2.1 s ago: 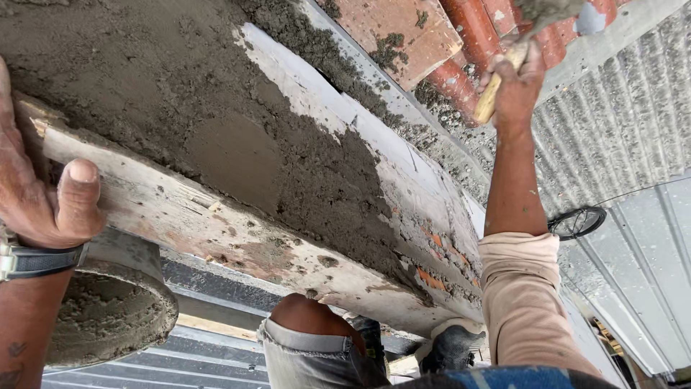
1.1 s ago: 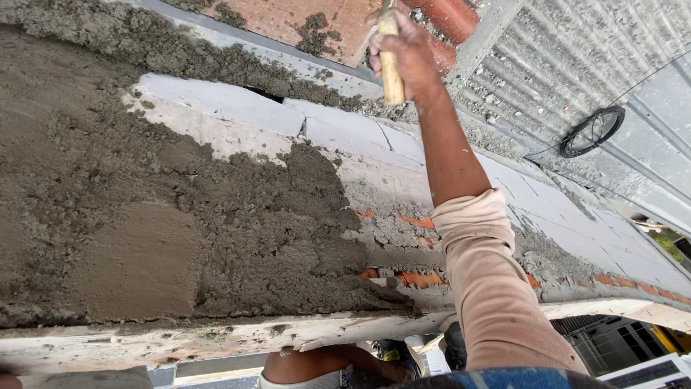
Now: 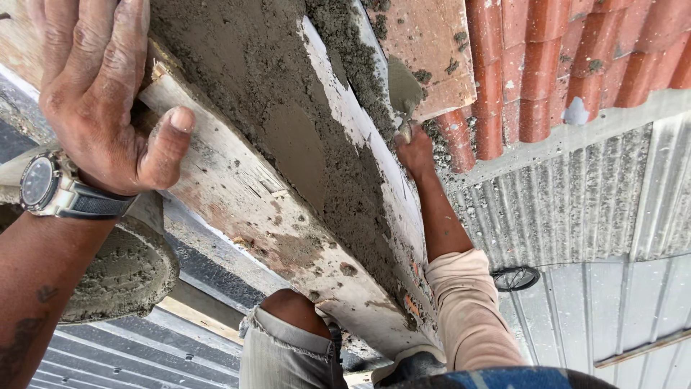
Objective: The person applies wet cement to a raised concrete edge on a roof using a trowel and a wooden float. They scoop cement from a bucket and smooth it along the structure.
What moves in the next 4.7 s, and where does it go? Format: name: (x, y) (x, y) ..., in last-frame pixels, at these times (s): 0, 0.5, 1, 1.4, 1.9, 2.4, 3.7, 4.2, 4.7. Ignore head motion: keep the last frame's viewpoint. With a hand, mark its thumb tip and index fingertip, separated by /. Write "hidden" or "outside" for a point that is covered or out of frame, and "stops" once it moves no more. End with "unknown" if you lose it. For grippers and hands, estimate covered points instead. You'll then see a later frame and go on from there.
pointed trowel with wooden handle: (406, 106) (429, 136) (395, 136) (382, 111) (382, 136) (379, 146) (632, 379) outside outside
right hand: (397, 133)/(409, 118) (419, 169)/(433, 158) (386, 165)/(395, 155) (383, 131)/(383, 127) (383, 161)/(382, 153) (379, 179)/(382, 161) outside outside outside

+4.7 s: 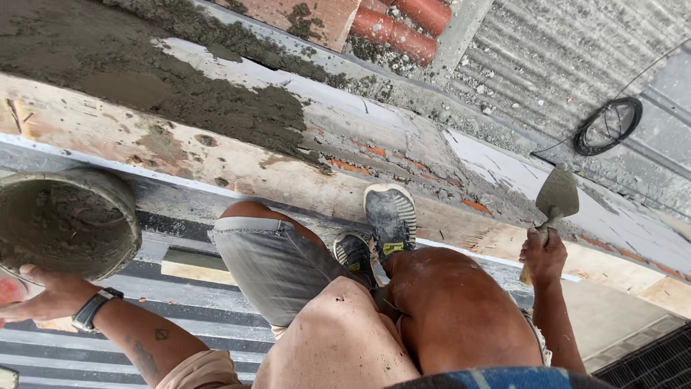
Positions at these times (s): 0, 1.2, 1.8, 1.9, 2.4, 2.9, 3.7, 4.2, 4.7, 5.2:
pointed trowel with wooden handle: (554, 214) (208, 142) (225, 190) (207, 166) (246, 122) (231, 146) (255, 167) (309, 74) (321, 55) outside
cement-coated bucket: hidden (156, 199) (151, 175) (158, 171) (154, 169) (162, 178) (96, 184) (121, 182) stops
right hand: (531, 224)/(531, 230) (243, 167)/(238, 145) (236, 203)/(237, 182) (235, 194)/(222, 173) (265, 151)/(260, 131) (251, 168)/(252, 142) (294, 206)/(292, 199) (320, 94)/(319, 95) (325, 69)/(321, 71) (350, 23)/(355, 23)

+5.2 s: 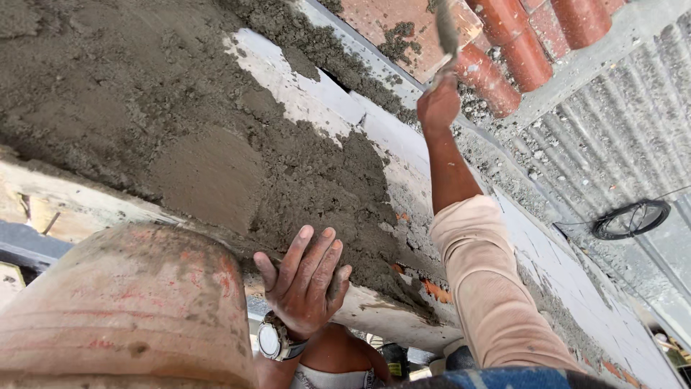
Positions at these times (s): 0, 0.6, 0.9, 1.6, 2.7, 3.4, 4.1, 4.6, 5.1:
pointed trowel with wooden handle: (450, 56) (443, 236) (512, 388) (308, 261) outside (487, 61) (449, 147) (258, 371) (244, 330)
cement-coated bucket: (130, 319) (130, 319) (130, 319) (182, 367) (151, 363) (151, 363) (151, 363) (151, 363) (227, 354)
left hand: (343, 266)/(334, 245) (331, 327)/(326, 310) outside/(196, 367) outside outside/(237, 388) (361, 297)/(350, 282) (364, 297)/(351, 292) (303, 375)/(299, 345) (226, 348)/(178, 343)
right hand: (433, 84)/(438, 85) (452, 280)/(459, 248) outside (324, 298)/(334, 272) outside (470, 90)/(470, 80) (430, 204)/(429, 188) outside/(335, 369) (290, 336)/(269, 324)

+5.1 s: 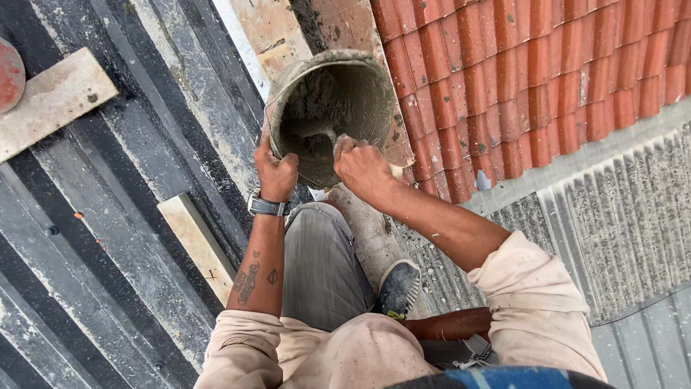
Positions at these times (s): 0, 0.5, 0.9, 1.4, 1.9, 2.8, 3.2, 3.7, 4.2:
pointed trowel with wooden handle: (326, 132) (370, 136) (333, 159) (400, 107) (467, 135) (457, 125) (464, 119) (349, 114) (373, 119)
cement-coated bucket: (330, 117) (349, 113) (344, 118) (259, 86) (315, 79) (315, 79) (315, 79) (361, 106) (370, 110)
left hand: (290, 155)/(280, 117) (309, 158)/(328, 104) (302, 157)/(303, 100) (218, 142)/(211, 121) (364, 178)/(355, 161) (385, 197)/(362, 148) (251, 145)/(267, 142) (316, 134)/(310, 83) (322, 126)/(344, 76)
right hand: (351, 150)/(349, 128) (363, 169)/(370, 155) (335, 179)/(337, 164) (412, 161)/(397, 134) (465, 150)/(460, 145) (448, 152)/(446, 142) (476, 180)/(475, 156) (369, 159)/(365, 129) (376, 167)/(378, 138)

